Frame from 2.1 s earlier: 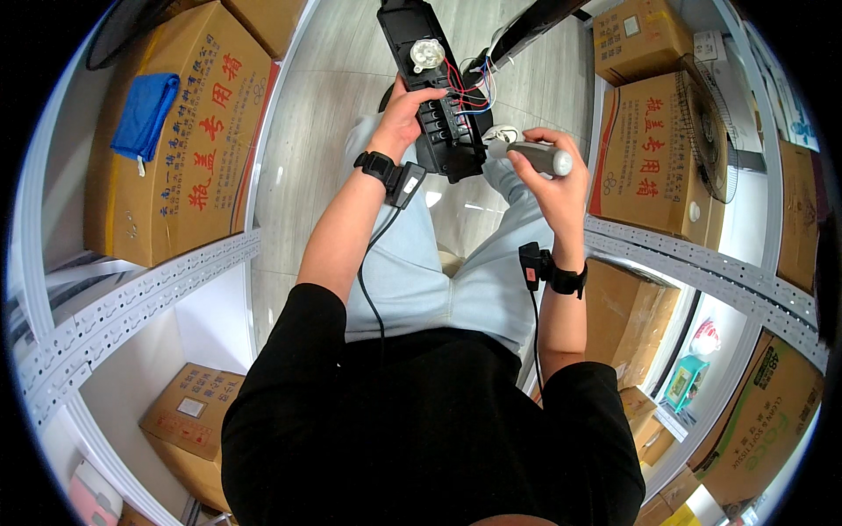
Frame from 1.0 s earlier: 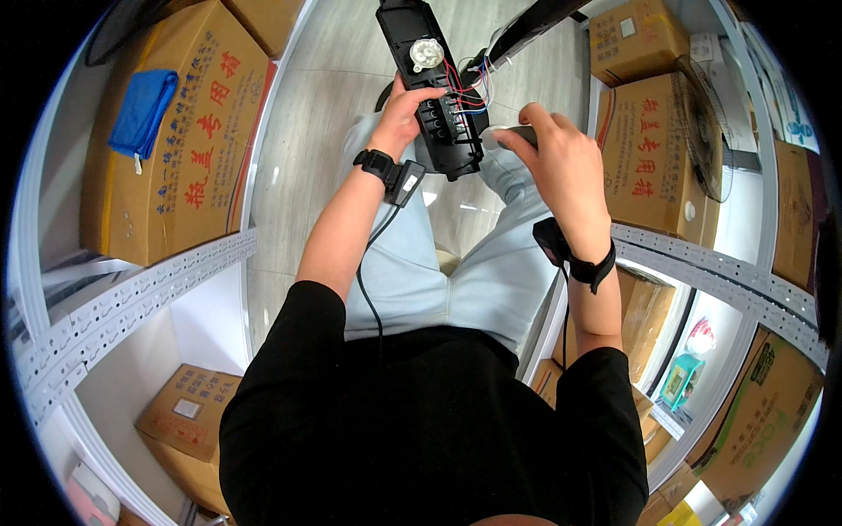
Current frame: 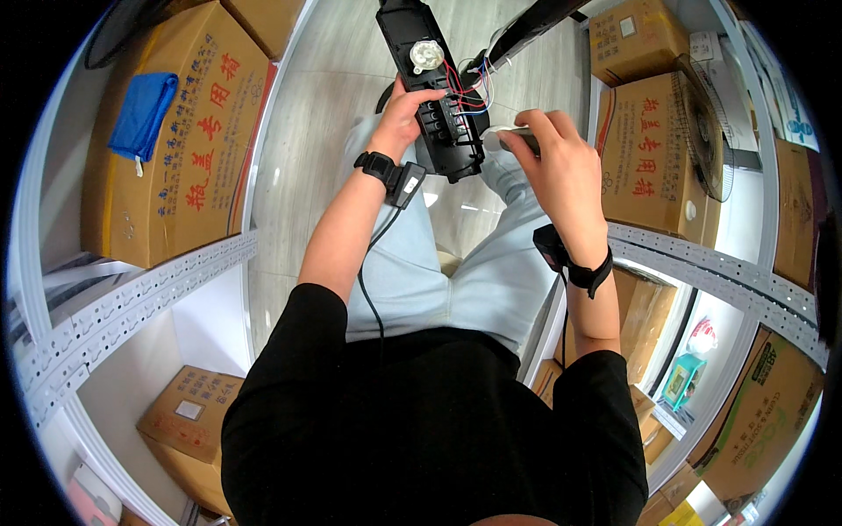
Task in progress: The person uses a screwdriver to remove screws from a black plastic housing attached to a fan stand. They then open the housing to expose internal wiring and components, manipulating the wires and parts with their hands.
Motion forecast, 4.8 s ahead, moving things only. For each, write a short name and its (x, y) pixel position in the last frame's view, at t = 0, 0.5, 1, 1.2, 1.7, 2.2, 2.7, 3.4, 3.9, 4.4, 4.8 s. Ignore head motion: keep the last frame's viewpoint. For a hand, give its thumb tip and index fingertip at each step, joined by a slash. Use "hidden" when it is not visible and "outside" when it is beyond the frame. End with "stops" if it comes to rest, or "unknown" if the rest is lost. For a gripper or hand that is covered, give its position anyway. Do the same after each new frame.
gray-handled screwdriver: (513, 139) (514, 137) (518, 139) (530, 142) (549, 110) (546, 109) (521, 90) (472, 43) (548, 94) (515, 102) (502, 95)
black plastic control housing: (430, 89) (431, 89) (432, 89) (432, 89) (439, 88) (450, 93) (448, 94) (453, 106) (447, 101) (443, 97) (441, 96)
round white timer mechanism: (426, 55) (428, 55) (427, 55) (428, 55) (435, 51) (448, 56) (447, 58) (455, 69) (446, 65) stops
left hand: (443, 91)/(435, 64) (443, 91)/(433, 65) (444, 92)/(433, 65) (444, 92)/(432, 65) (449, 91)/(412, 42) (444, 79)/(447, 75) (438, 77)/(444, 79) (453, 89)/(457, 87) (447, 86)/(431, 61) (450, 82)/(429, 71) (451, 85)/(429, 69)
right hand: (514, 147)/(520, 120) (515, 146)/(525, 119) (523, 150)/(528, 128) (542, 150)/(551, 129) (563, 112)/(582, 106) (558, 108)/(582, 102) (510, 100)/(520, 77) (468, 50)/(474, 32) (529, 87)/(555, 80) (514, 104)/(534, 94) (501, 97)/(521, 87)

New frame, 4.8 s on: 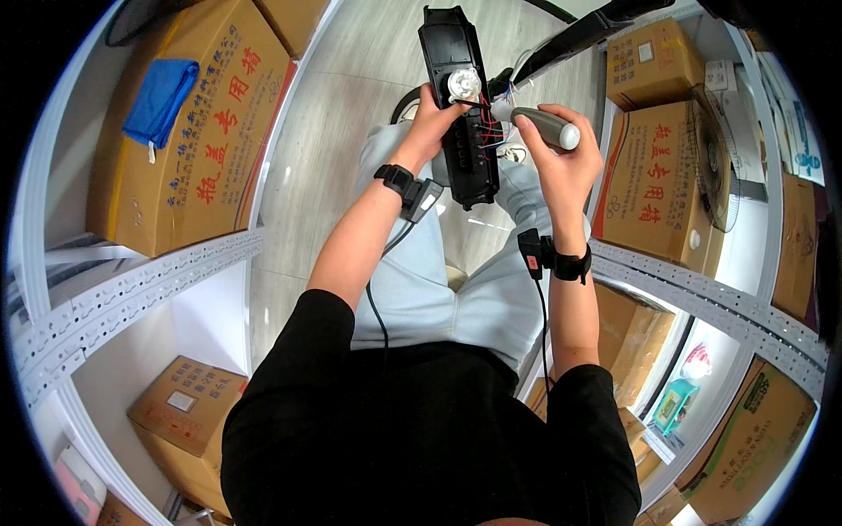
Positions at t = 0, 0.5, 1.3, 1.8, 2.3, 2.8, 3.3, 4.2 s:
gray-handled screwdriver: (524, 118) (520, 113) (515, 97) (509, 91) (517, 96) (517, 97) (516, 97) (552, 107)
right hand: (522, 120)/(543, 111) (519, 112)/(550, 107) (519, 99)/(529, 77) (516, 97)/(519, 74) (524, 105)/(529, 78) (519, 103)/(525, 77) (519, 104)/(530, 86) (565, 109)/(591, 99)

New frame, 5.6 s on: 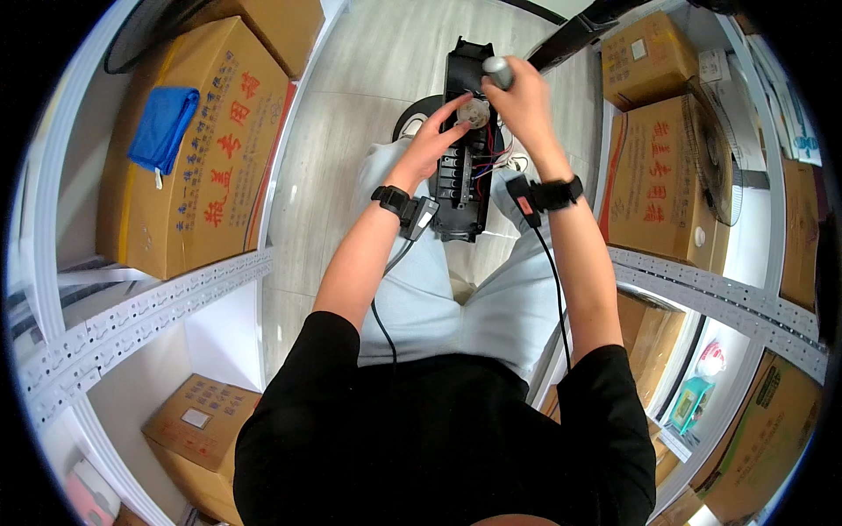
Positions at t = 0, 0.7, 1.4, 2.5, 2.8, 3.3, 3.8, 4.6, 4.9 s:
gray-handled screwdriver: (496, 72) (546, 112) (531, 113) (520, 103) (516, 99) stops
left hand: (471, 120)/(469, 95) (460, 112)/(442, 100) (467, 115)/(453, 100) stops
right hand: (486, 80)/(498, 66) (543, 110)/(560, 100) (527, 112)/(545, 101) (517, 112)/(542, 98) (518, 108)/(529, 84) (537, 112)/(540, 91) (516, 95)/(532, 73) (522, 106)/(533, 75) (526, 109)/(532, 78)

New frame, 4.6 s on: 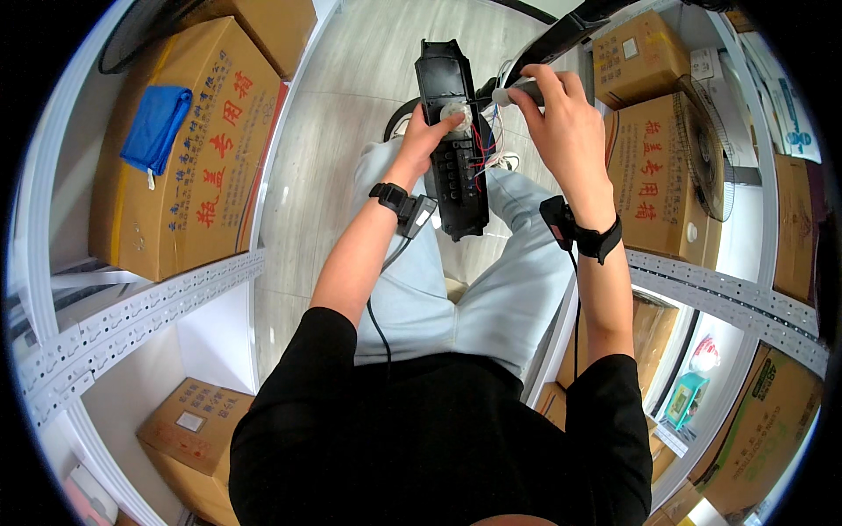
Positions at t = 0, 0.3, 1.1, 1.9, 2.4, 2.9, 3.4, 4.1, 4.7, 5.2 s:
gray-handled screwdriver: (517, 93) (518, 94) (528, 100) (544, 112) (478, 114) (478, 90) (486, 122) (521, 126) (484, 127) (474, 119)
black plastic control housing: (453, 139) (453, 139) (453, 138) (458, 142) (459, 144) (460, 147) (461, 146) (450, 142) (442, 142) (435, 139)
round white timer mechanism: (455, 116) (457, 116) (456, 113) (460, 114) (458, 116) (463, 121) (462, 116) (493, 118) (472, 121) (463, 112)
left hand: (460, 115)/(450, 102) (462, 115)/(451, 102) (462, 115)/(438, 90) (453, 106)/(459, 106) (455, 107)/(461, 107) (458, 110)/(462, 109) (451, 111)/(460, 104) (439, 101)/(441, 86) (437, 116)/(427, 82) (427, 116)/(411, 80)
right hand: (518, 104)/(529, 74) (523, 107)/(529, 77) (532, 103)/(549, 87) (561, 104)/(583, 99) (475, 122)/(479, 100) (469, 101)/(476, 81) (477, 129)/(483, 107) (490, 132)/(505, 106) (477, 135)/(482, 105) (477, 127)/(473, 101)

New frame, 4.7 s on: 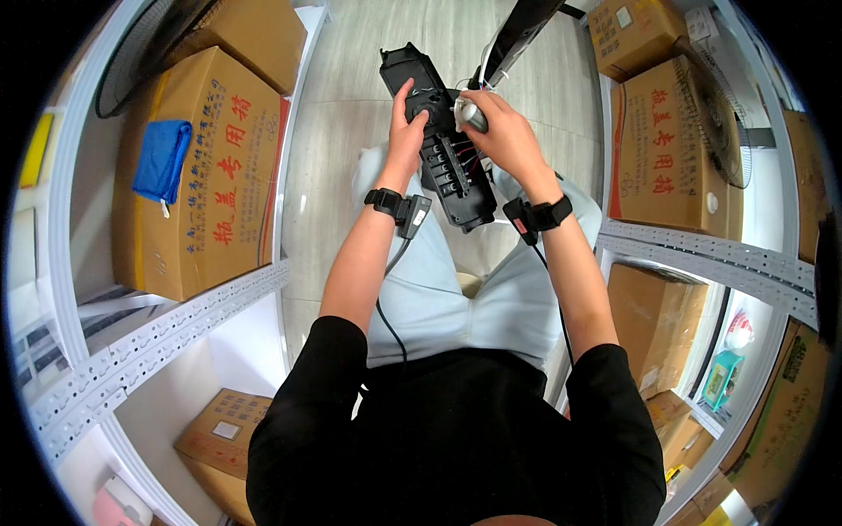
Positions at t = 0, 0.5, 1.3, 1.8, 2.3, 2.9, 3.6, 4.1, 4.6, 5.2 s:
gray-handled screwdriver: (474, 117) (465, 110) (473, 148) (481, 134) (488, 183) (450, 159) (557, 145) (559, 138) (530, 149) (534, 159)
black plastic control housing: (438, 138) (431, 135) (420, 129) (408, 128) (364, 126) (315, 122) (158, 154) (164, 165) stops
black wired push-button switch bank: (447, 166) (445, 163) (442, 151) (459, 128) (460, 102) (460, 102) (460, 102) (460, 102) (460, 102) (492, 109)
left hand: (428, 113)/(413, 81) (418, 114)/(397, 80) (412, 111)/(386, 78) (387, 102)/(352, 73) (332, 93)/(281, 75) (316, 131)/(327, 123) (166, 152)/(179, 152) (156, 183)/(149, 195) (449, 87)/(436, 42) (516, 7)/outside
right hand: (468, 126)/(467, 95) (469, 117)/(460, 92) (466, 157)/(477, 139) (474, 142)/(483, 123) (455, 162)/(449, 150) (408, 147)/(403, 127) (568, 112)/(557, 112) (589, 115)/(568, 121) (558, 122)/(536, 128) (559, 128)/(546, 136)

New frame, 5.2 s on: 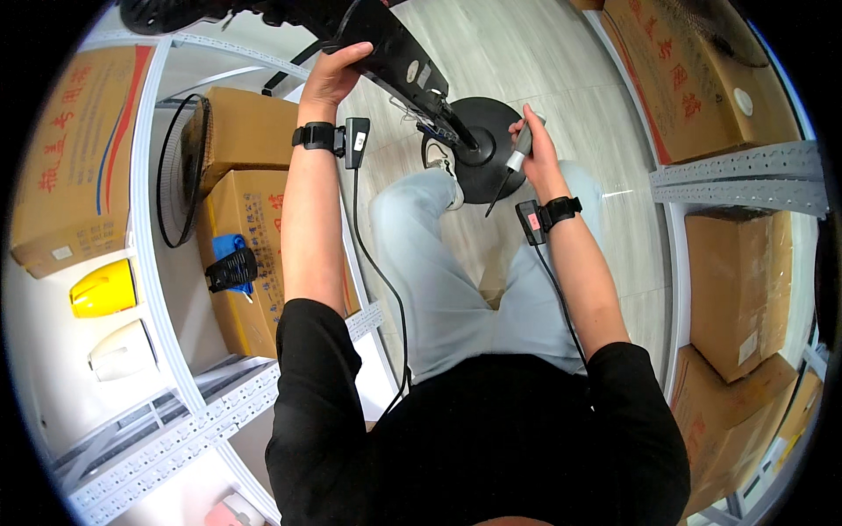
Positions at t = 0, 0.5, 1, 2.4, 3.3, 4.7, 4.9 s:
gray-handled screwdriver: (520, 150) (514, 148) (506, 148) (510, 149) (500, 151) (508, 152) (501, 158)
black pedestal fan stand: (399, 63) (400, 60) (392, 74) (358, 58) (349, 55) (346, 65) (349, 63)
black wired push-button switch bank: (435, 133) (433, 134) (432, 140) (428, 131) (428, 124) (427, 111) (424, 107)
left hand: (366, 46)/(372, 16) (376, 43)/(385, 12) (365, 42)/(361, 27) (364, 25)/(323, 21) (356, 42)/(306, 26) (342, 57)/(291, 47) (342, 58)/(297, 45)
right hand: (527, 105)/(521, 119) (522, 104)/(518, 122) (526, 103)/(518, 120) (527, 105)/(519, 122) (512, 105)/(509, 123) (515, 107)/(510, 125) (507, 108)/(505, 126)

